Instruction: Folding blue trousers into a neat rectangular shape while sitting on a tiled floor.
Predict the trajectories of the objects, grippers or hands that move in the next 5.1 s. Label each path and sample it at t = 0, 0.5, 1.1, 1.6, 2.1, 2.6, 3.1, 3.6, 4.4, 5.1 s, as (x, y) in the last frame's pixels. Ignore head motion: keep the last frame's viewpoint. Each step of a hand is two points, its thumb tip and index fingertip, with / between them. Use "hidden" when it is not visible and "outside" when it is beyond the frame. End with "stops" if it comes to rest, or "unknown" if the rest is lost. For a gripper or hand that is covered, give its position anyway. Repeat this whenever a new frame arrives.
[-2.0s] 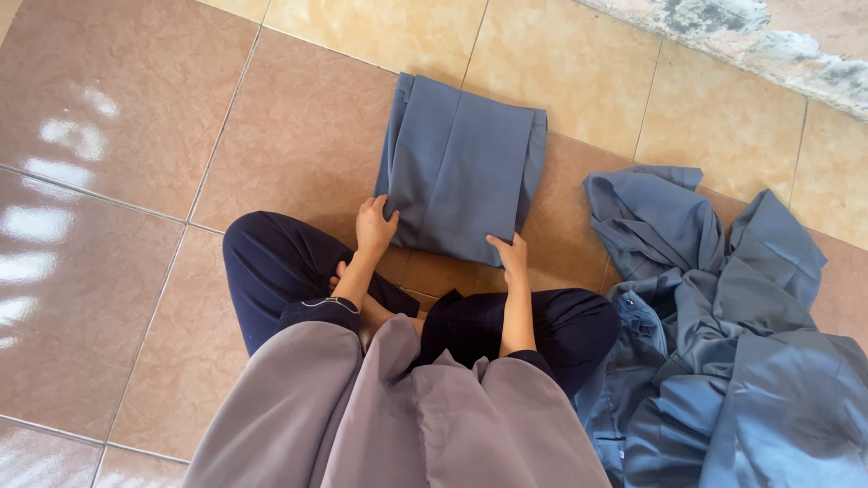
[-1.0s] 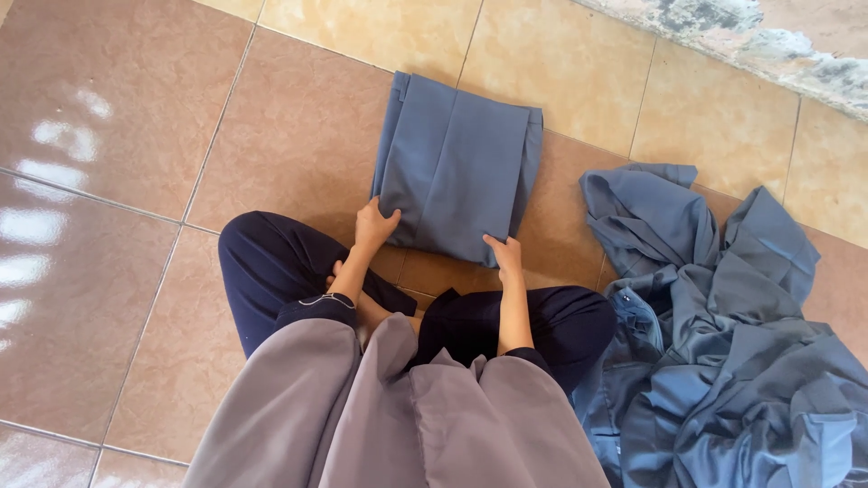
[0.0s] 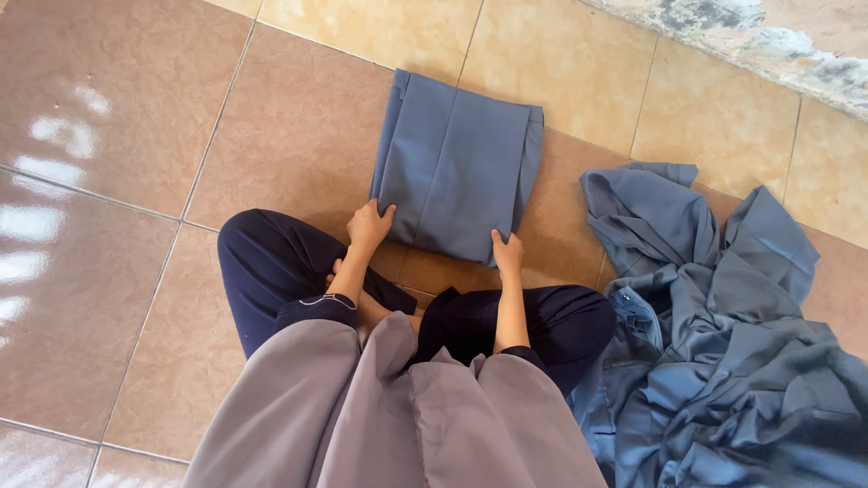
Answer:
folded blue trousers: (457, 165) (457, 167) (460, 170) (461, 171) (458, 170) (458, 167) (461, 172) (455, 170) (467, 149) (453, 157)
left hand: (392, 208)/(376, 207) (392, 211)/(374, 208) (393, 204)/(377, 202) (388, 203)/(376, 204) (391, 207)/(375, 207) (377, 201)/(373, 197) (384, 207)/(379, 200) (440, 267)/(436, 212) (484, 244)/(487, 230) (392, 204)/(368, 211)
right hand: (493, 230)/(504, 233) (492, 232)/(504, 234) (506, 220)/(511, 222) (509, 223)/(513, 223) (505, 229)/(503, 236) (510, 225)/(509, 226) (514, 219)/(515, 218) (496, 227)/(515, 214) (399, 187)/(407, 155) (507, 224)/(529, 216)

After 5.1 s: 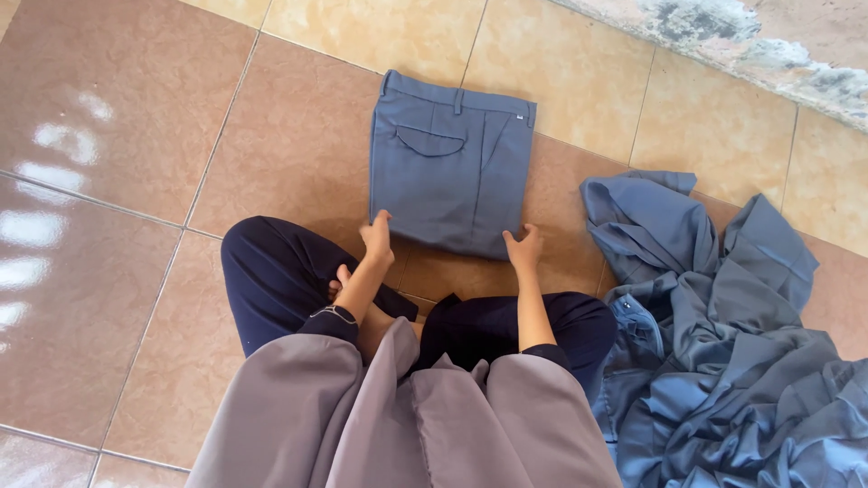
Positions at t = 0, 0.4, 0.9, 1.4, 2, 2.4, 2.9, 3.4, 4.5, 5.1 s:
folded blue trousers: (452, 165) (450, 165) (450, 168) (453, 167) (453, 167) (458, 182) (456, 187) (457, 194) (276, 207) (16, 405)
left hand: (391, 211)/(367, 219) (387, 205)/(367, 190) (379, 200)/(360, 194) (368, 198)/(363, 198) (388, 206)/(364, 210) (390, 222)/(375, 218) (389, 186)/(378, 188) (395, 172)/(395, 192) (143, 251)/(174, 265) outside
right hand: (505, 232)/(526, 225) (500, 239)/(516, 234) (498, 232)/(511, 227) (510, 224)/(511, 223) (495, 243)/(514, 236) (489, 257)/(507, 251) (510, 211)/(515, 223) (505, 207)/(516, 215) (358, 194)/(389, 168) (94, 346)/(113, 321)

